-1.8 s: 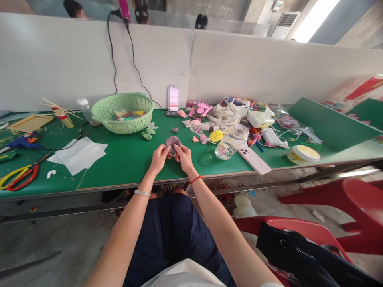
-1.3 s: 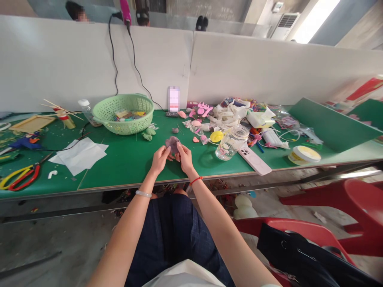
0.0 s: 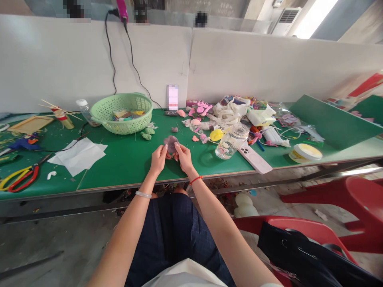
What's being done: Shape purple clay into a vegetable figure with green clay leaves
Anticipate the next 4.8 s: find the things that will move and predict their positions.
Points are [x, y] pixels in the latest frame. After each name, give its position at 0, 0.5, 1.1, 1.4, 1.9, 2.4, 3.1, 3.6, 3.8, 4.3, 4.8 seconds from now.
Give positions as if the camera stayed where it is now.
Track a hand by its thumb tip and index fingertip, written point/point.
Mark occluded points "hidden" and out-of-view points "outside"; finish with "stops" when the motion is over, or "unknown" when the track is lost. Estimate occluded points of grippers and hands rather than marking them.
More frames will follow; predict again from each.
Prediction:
left hand: [169, 144]/[167, 154] [169, 144]/[169, 154] [173, 146]/[172, 155] [169, 144]/[171, 152] [167, 144]/[167, 145] [167, 145]/[170, 148] [164, 143]/[166, 141] [166, 144]/[173, 142] stops
right hand: [174, 142]/[175, 152] [174, 142]/[175, 152] [177, 141]/[179, 151] [175, 142]/[172, 143] [173, 146]/[173, 139] [176, 142]/[177, 145] [170, 149]/[172, 145] [170, 152]/[173, 154] [170, 153]/[174, 153] [168, 153]/[174, 154] [168, 159]/[175, 157]

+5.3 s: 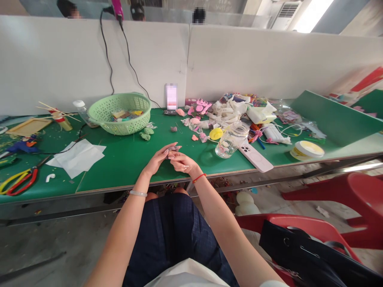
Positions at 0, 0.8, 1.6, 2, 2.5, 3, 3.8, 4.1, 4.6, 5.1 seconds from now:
left hand: [169, 151]/[177, 144] [166, 147]/[174, 142] [167, 147]/[173, 142] [166, 146]/[174, 143] [168, 148]/[175, 145] [172, 152]/[166, 138] [170, 150]/[168, 140] [171, 153]/[167, 140] [164, 145]/[161, 151] [163, 144]/[163, 150]
right hand: [166, 158]/[171, 157] [164, 157]/[172, 156] [165, 157]/[171, 157] [165, 156]/[172, 156] [165, 156]/[170, 158] [170, 143]/[172, 154] [174, 142]/[178, 151] [174, 141]/[178, 151] [170, 146]/[176, 153] [171, 145]/[178, 154]

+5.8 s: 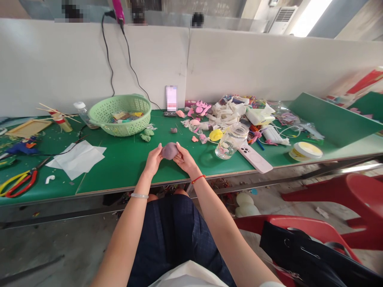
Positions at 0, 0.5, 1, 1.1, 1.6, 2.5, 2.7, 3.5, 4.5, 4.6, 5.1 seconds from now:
purple clay piece: [169, 151] [169, 148] [169, 147] [168, 148] [168, 149] [167, 146] [164, 146] stops
left hand: [162, 145]/[165, 149] [162, 145]/[166, 147] [161, 144]/[164, 147] [158, 141]/[165, 144] [161, 145]/[163, 143] [170, 150]/[168, 142] [168, 148]/[165, 141] [163, 146]/[164, 139] [161, 144]/[164, 139] stops
right hand: [174, 141]/[180, 154] [172, 143]/[179, 154] [173, 141]/[180, 154] [172, 143]/[179, 155] [172, 143]/[179, 154] [167, 151]/[169, 146] [171, 149]/[172, 143] [174, 142]/[177, 148] [171, 145]/[173, 152] [168, 147]/[172, 153] [165, 150]/[169, 156]

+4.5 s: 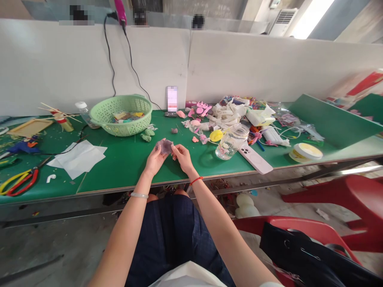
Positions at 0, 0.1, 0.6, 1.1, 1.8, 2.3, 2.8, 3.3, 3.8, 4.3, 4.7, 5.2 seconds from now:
purple clay piece: [165, 147] [165, 146] [165, 146] [164, 147] [167, 150] [168, 153] [169, 155] [171, 154] [171, 154] [168, 151] [166, 154] [165, 153]
left hand: [162, 145]/[165, 140] [162, 144]/[164, 139] [161, 144]/[164, 138] [162, 145]/[166, 142] [166, 147]/[169, 144] [167, 148]/[170, 146] [170, 150]/[172, 149] [169, 150]/[172, 148] [169, 150]/[173, 147] [165, 147]/[169, 143] [168, 147]/[168, 147] [165, 146]/[165, 144]
right hand: [171, 146]/[173, 152] [169, 147]/[172, 153] [165, 150]/[170, 156] [170, 146]/[171, 153] [167, 148]/[171, 150] [169, 148]/[167, 146] [169, 149]/[169, 146] [171, 147]/[169, 148] [172, 147]/[171, 150] [171, 148]/[170, 147] [167, 150]/[168, 150] [165, 150]/[169, 151]

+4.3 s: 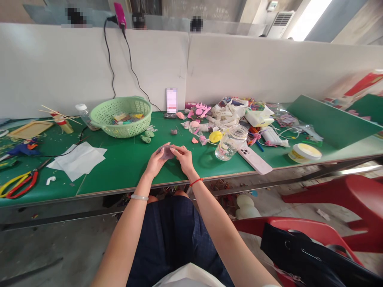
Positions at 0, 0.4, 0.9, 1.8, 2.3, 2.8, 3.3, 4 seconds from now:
right hand: [171, 149]/[169, 148] [167, 151]/[168, 151] [165, 151]/[169, 153] [162, 161]/[167, 159] [163, 160]/[169, 160] [165, 158]/[169, 158] stops

